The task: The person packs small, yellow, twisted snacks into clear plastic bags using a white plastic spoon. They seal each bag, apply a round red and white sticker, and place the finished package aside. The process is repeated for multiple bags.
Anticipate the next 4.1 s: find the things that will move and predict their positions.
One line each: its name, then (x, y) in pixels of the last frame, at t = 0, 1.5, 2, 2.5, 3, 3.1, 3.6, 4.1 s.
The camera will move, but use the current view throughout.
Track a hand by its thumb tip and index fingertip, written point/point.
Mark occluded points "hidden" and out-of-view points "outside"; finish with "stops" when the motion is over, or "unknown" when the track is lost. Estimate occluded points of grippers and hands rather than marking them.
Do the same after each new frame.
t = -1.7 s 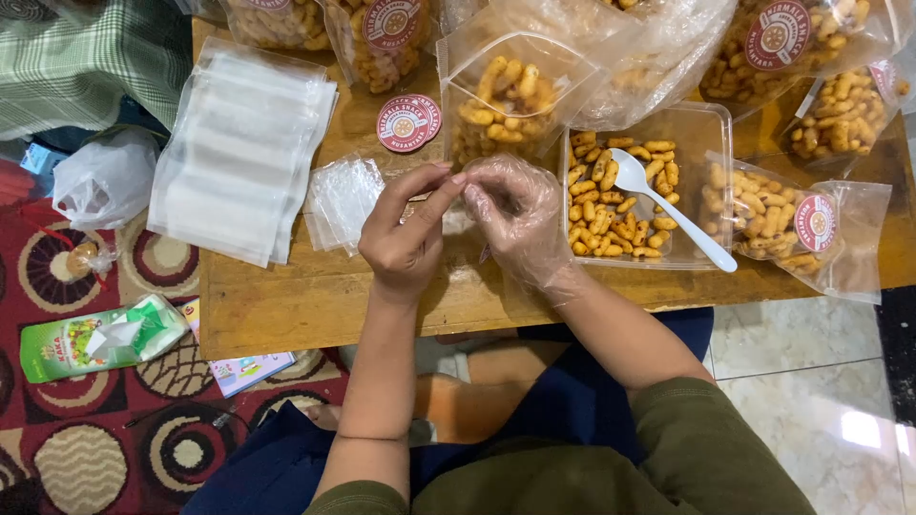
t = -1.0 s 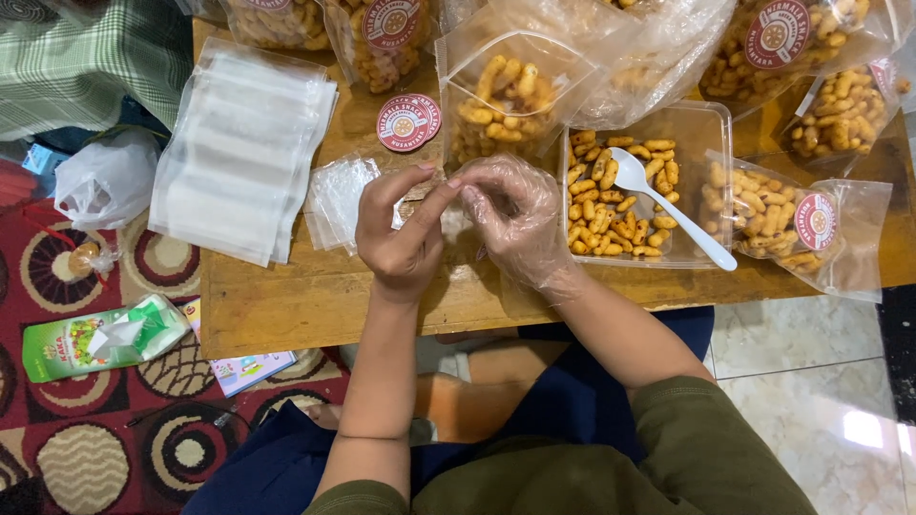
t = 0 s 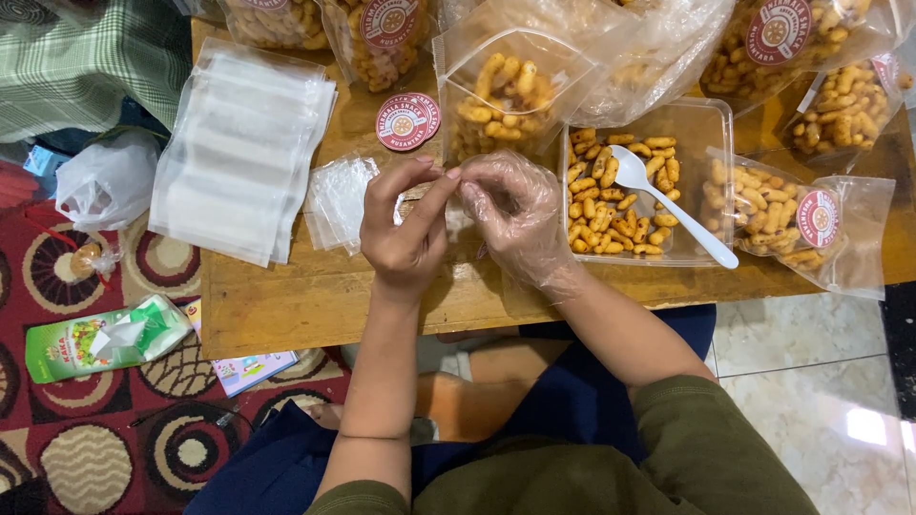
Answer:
left hand: (442, 183)/(460, 174) (442, 175)/(456, 178) (440, 177)/(452, 184) (444, 183)/(425, 167) (437, 186)/(442, 195) stops
right hand: (461, 174)/(454, 180) (463, 182)/(454, 179) (459, 185)/(454, 179) (472, 184)/(467, 178) (462, 193)/(459, 198) stops

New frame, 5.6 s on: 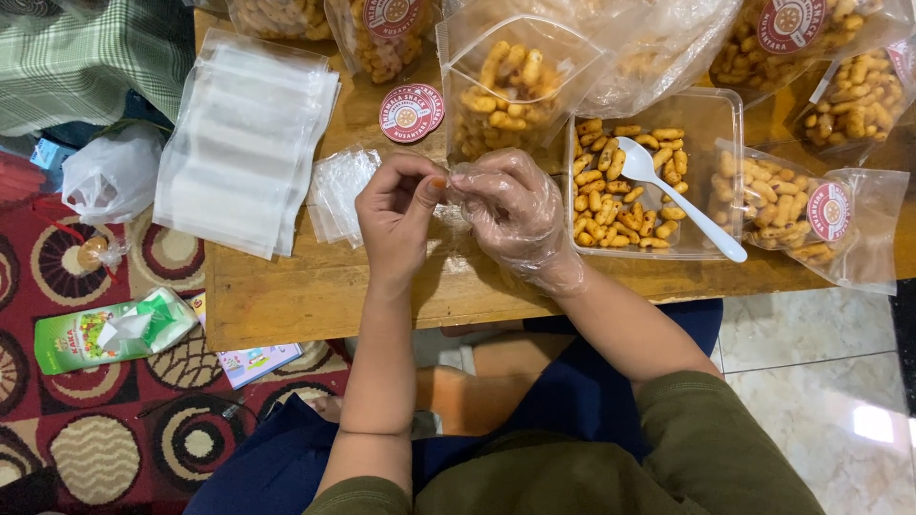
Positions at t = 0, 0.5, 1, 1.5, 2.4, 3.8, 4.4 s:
small clear plastic bag: (451, 212) (471, 228) (470, 230) (461, 227) (461, 220) (449, 226) (411, 186)
left hand: (439, 176)/(440, 176) (472, 185)/(473, 196) (463, 178)/(466, 176) (462, 188)/(441, 214) (445, 179)/(452, 171) (453, 192)/(440, 223) (411, 123)/(420, 107)
right hand: (465, 183)/(456, 182) (479, 168)/(476, 199) (481, 164)/(474, 193) (438, 195)/(448, 208) (443, 199)/(467, 185) (443, 207)/(438, 220) (422, 113)/(402, 137)

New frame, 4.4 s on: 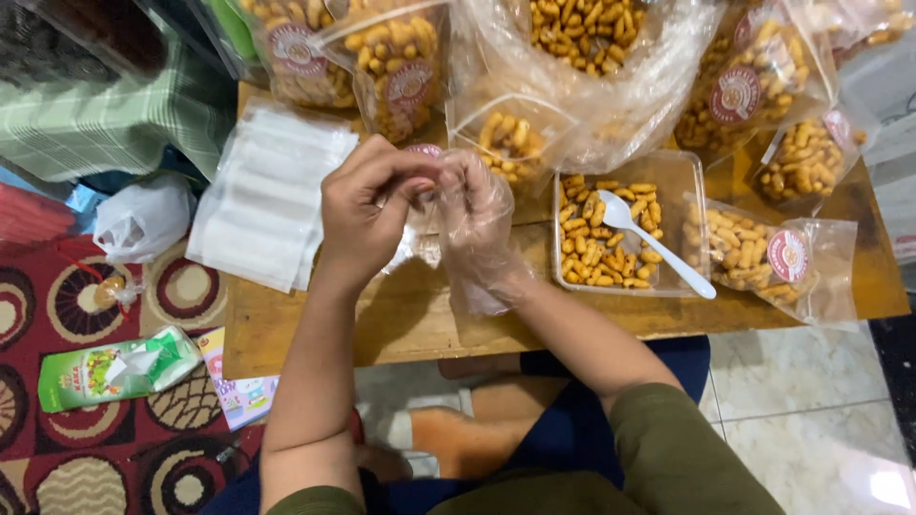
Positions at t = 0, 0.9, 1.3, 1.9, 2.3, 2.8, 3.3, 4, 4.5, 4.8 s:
small clear plastic bag: (428, 222) (422, 219) (408, 231) (409, 226) (410, 225) (412, 218) (412, 221) stops
left hand: (430, 173)/(437, 162) (419, 195)/(422, 213) (397, 202)/(400, 197) (417, 207)/(415, 195) (416, 197)/(426, 187) (423, 197)/(420, 177) (412, 192)/(422, 188) (420, 193)/(427, 194) stops
right hand: (439, 166)/(422, 184) (432, 200)/(434, 232) (411, 215)/(408, 220) (423, 201)/(415, 209) (430, 199)/(418, 211) (425, 193)/(416, 201) (429, 190)/(417, 191) stops

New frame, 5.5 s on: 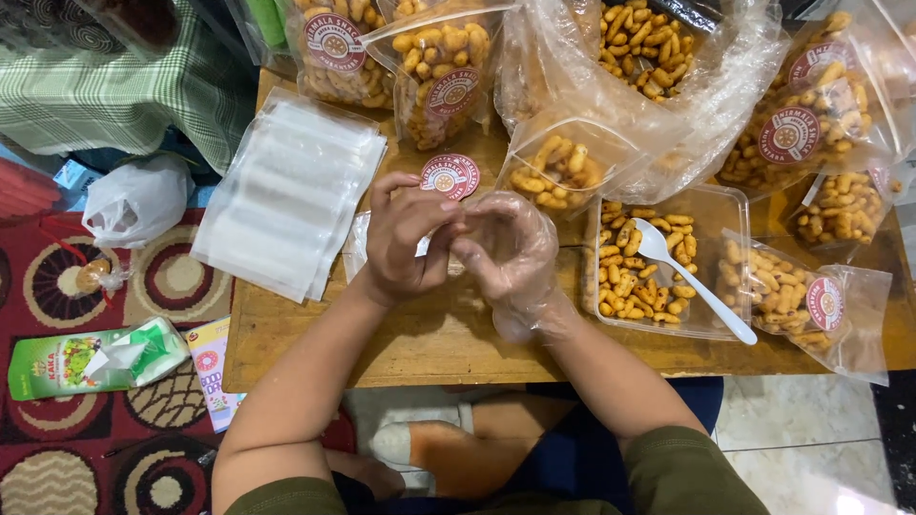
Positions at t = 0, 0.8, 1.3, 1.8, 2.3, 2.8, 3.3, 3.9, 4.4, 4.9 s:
left hand: (460, 221)/(455, 205) (459, 237)/(471, 229) (455, 224)/(477, 227) (463, 221)/(479, 237) (467, 225)/(477, 232) (475, 232)/(475, 229) (462, 225)/(467, 225) (461, 246)/(449, 265) (452, 244)/(446, 271) (451, 242)/(441, 271)
right hand: (449, 241)/(471, 216) (465, 225)/(475, 227) (478, 227)/(481, 232) (480, 230)/(482, 238) (478, 230)/(479, 242) (485, 227)/(479, 238) (477, 220)/(472, 224) (482, 219)/(482, 233) (481, 232)/(481, 238) (478, 231)/(479, 238)

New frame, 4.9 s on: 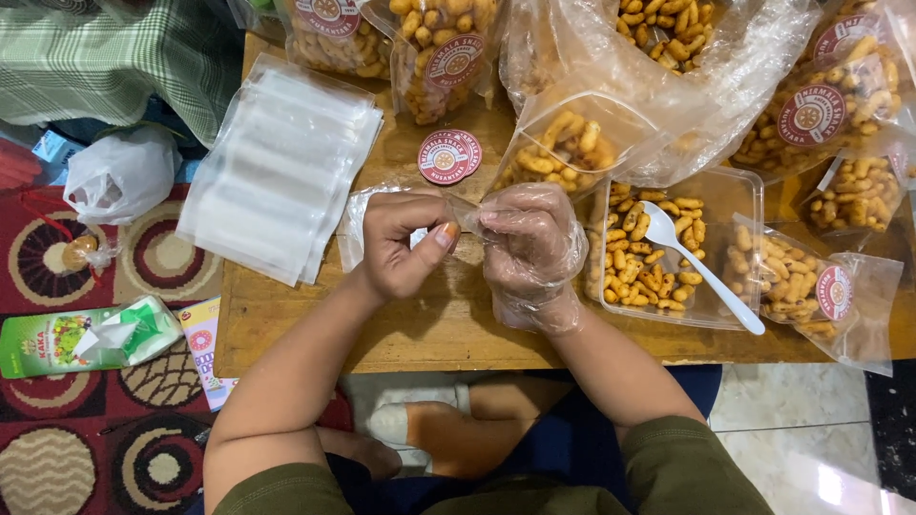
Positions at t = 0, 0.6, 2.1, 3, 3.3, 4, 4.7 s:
left hand: (452, 226)/(441, 257) (456, 223)/(446, 257) (447, 219)/(446, 256) (464, 198)/(461, 180) (466, 200)/(474, 196) (462, 195)/(487, 190) (463, 196)/(484, 196)
right hand: (482, 215)/(483, 223) (480, 212)/(482, 223) (481, 209)/(482, 218) (477, 212)/(483, 213) (477, 207)/(481, 207) (490, 192)/(480, 195) (484, 199)/(480, 187)

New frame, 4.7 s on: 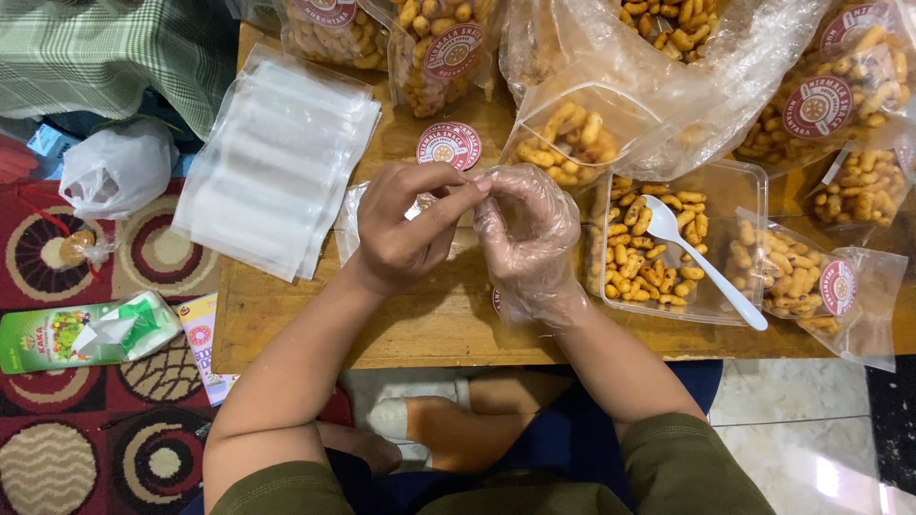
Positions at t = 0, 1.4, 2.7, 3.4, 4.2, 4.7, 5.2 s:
small clear plastic bag: (469, 220) (482, 230) (479, 231) (473, 223) (468, 223) (463, 221) (449, 213)
left hand: (462, 191)/(483, 191) (474, 214)/(497, 205) (481, 207)/(486, 199) (474, 195)/(485, 185) (459, 191)/(482, 189) (451, 188)/(471, 180) (415, 153)/(426, 152)
right hand: (483, 194)/(479, 182) (506, 190)/(516, 151) (512, 193)/(515, 155) (491, 191)/(513, 154) (486, 194)/(514, 159) (479, 190)/(512, 157) (480, 187)/(497, 161)

